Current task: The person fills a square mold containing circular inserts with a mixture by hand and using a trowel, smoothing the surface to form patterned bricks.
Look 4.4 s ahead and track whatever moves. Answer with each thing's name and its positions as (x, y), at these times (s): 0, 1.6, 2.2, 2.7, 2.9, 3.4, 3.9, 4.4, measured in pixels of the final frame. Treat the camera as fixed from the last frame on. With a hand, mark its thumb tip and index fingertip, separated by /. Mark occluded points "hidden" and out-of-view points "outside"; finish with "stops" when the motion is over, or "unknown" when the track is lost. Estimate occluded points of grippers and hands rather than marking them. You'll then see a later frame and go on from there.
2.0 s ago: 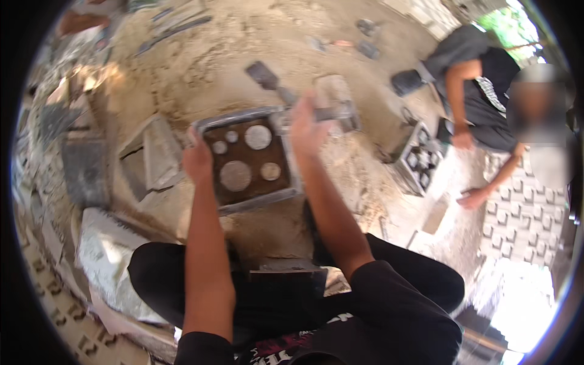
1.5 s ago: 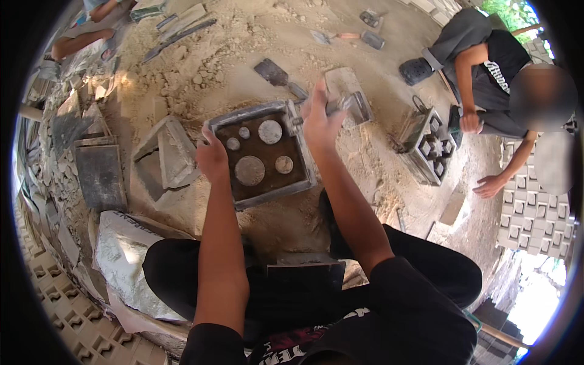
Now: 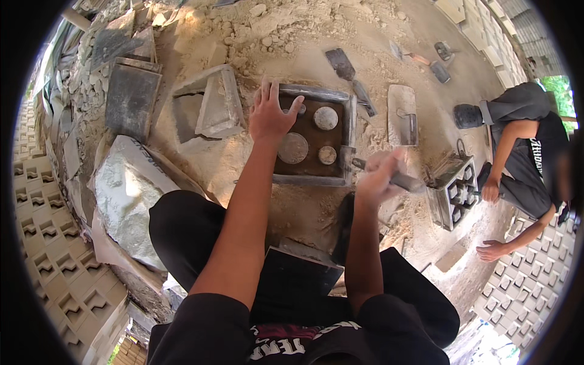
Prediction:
metal tamping tool with flat head: (383, 173) (374, 102) (383, 104) (390, 146) (389, 158) (379, 178) (378, 178) (376, 166)
right hand: (396, 146)/(373, 161) (381, 75)/(372, 92) (376, 79)/(368, 99) (386, 111)/(374, 135) (383, 133)/(370, 156) (372, 154)/(360, 175) (372, 157)/(360, 175) (371, 143)/(358, 163)

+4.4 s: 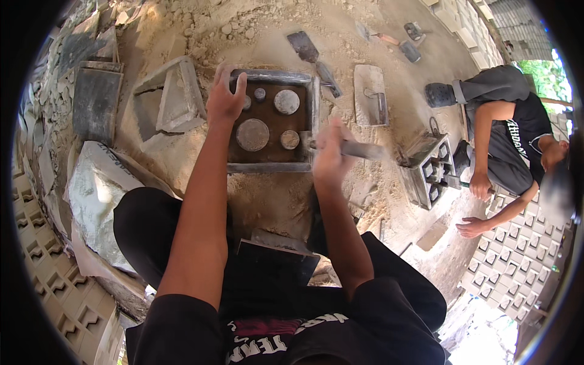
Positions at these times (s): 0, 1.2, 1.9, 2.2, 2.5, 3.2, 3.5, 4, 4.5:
metal tamping tool with flat head: (341, 147) (330, 66) (335, 94) (344, 97) (348, 126) (335, 146) (348, 114) (348, 67) (348, 112)
right hand: (334, 123)/(322, 145) (333, 49)/(323, 66) (330, 64)/(330, 88) (332, 79)/(330, 103) (338, 104)/(335, 130) (331, 126)/(322, 147) (335, 96)/(323, 116) (336, 50)/(332, 73) (334, 86)/(328, 110)

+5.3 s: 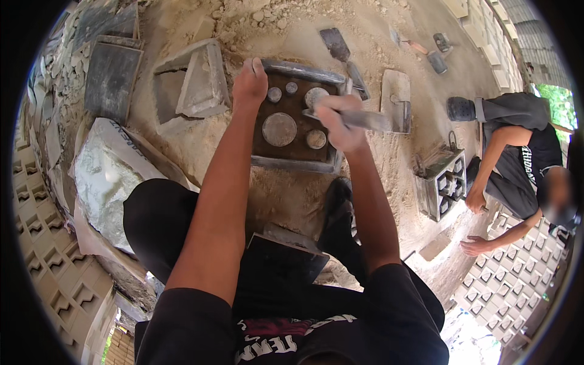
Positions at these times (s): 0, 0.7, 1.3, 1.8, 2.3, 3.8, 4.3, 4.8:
metal tamping tool with flat head: (345, 118) (370, 124) (331, 103) (336, 65) (321, 100) (333, 173) (352, 174) (324, 177)
right hand: (318, 105)/(333, 119) (341, 104)/(347, 125) (324, 74)/(314, 96) (325, 39)/(319, 67) (294, 78)/(305, 100) (323, 162)/(334, 175) (339, 167)/(351, 178) (301, 165)/(315, 178)

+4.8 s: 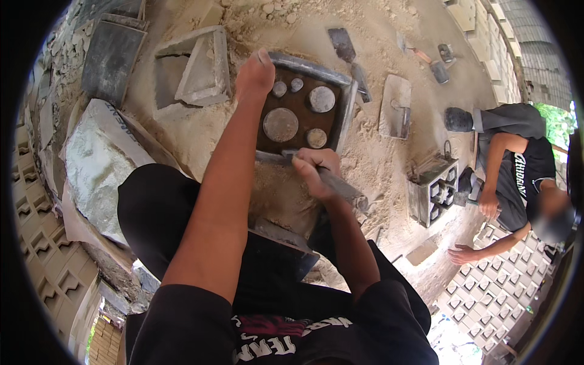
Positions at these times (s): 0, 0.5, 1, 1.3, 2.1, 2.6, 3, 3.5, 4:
metal tamping tool with flat head: (324, 175) (308, 175) (307, 170) (284, 168) (306, 163) (303, 149) (306, 139) (325, 148) (334, 165)
left hand: (263, 51)/(261, 58) (267, 49)/(271, 56) (271, 49)/(274, 54) (270, 49)/(276, 55) (269, 48)/(277, 55) (270, 47)/(275, 55) (270, 46)/(274, 56) (267, 45)/(269, 51) (267, 48)/(264, 52)
right hand: (302, 161)/(315, 176) (296, 155)/(293, 169) (279, 141)/(292, 165) (265, 146)/(274, 162) (294, 136)/(296, 159) (269, 126)/(279, 147) (276, 127)/(285, 150) (298, 142)/(304, 157) (317, 141)/(318, 163)

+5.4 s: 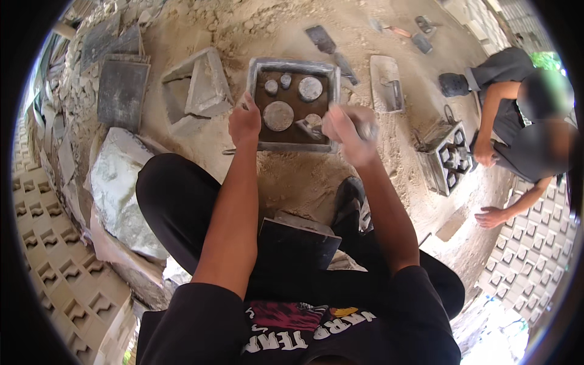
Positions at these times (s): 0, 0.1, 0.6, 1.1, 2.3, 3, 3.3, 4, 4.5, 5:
metal tamping tool with flat head: (343, 130) (335, 134) (341, 128) (325, 123) (270, 123) (274, 102) (279, 92) (271, 58) (270, 76) (274, 99)
left hand: (248, 93)/(243, 108) (247, 94)/(242, 109) (247, 100)/(244, 115) outside/(262, 0) (244, 23)/(219, 23) (217, 36)/(196, 36) (188, 46)/(173, 43) (178, 67)/(163, 60) (175, 60)/(157, 57) (205, 18)/(189, 24)
right hand: (326, 108)/(337, 135) (323, 119)/(338, 140) (318, 126)/(341, 137) (300, 117)/(310, 134) (261, 105)/(272, 123) (263, 75)/(270, 99) (268, 63)/(275, 88) (250, 40)/(264, 65) (245, 58)/(261, 83) (252, 87)/(266, 110)

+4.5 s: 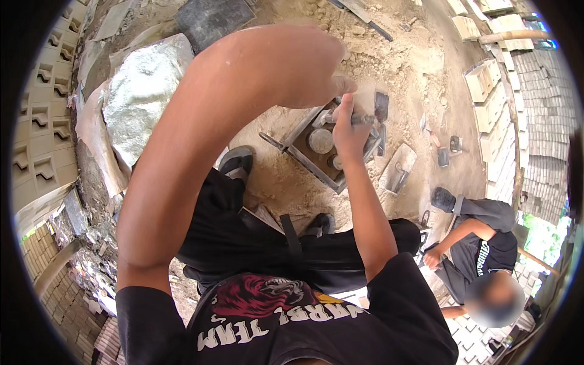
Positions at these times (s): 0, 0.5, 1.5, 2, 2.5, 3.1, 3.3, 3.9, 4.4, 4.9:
metal tamping tool with flat head: (349, 119) (341, 136) (334, 145) (330, 153) (337, 152) (348, 173) (356, 173) (353, 175) (356, 151) (345, 148)
left hand: (347, 85)/(321, 53) (384, 85)/(361, 62) (388, 103)/(357, 87) (385, 105)/(351, 88) (386, 110)/(351, 82) (419, 159)/(397, 128) (406, 144)/(392, 115) (383, 121)/(384, 106) (338, 153)/(339, 136) (367, 137)/(348, 149)
right hand: (346, 94)/(339, 117) (335, 116)/(329, 137) (324, 131)/(325, 150) (315, 143)/(322, 158) (320, 145)/(325, 158) (336, 163)/(337, 170) (345, 162)/(343, 175) (343, 169)/(342, 182) (365, 135)/(362, 143) (434, 148)/(416, 147)

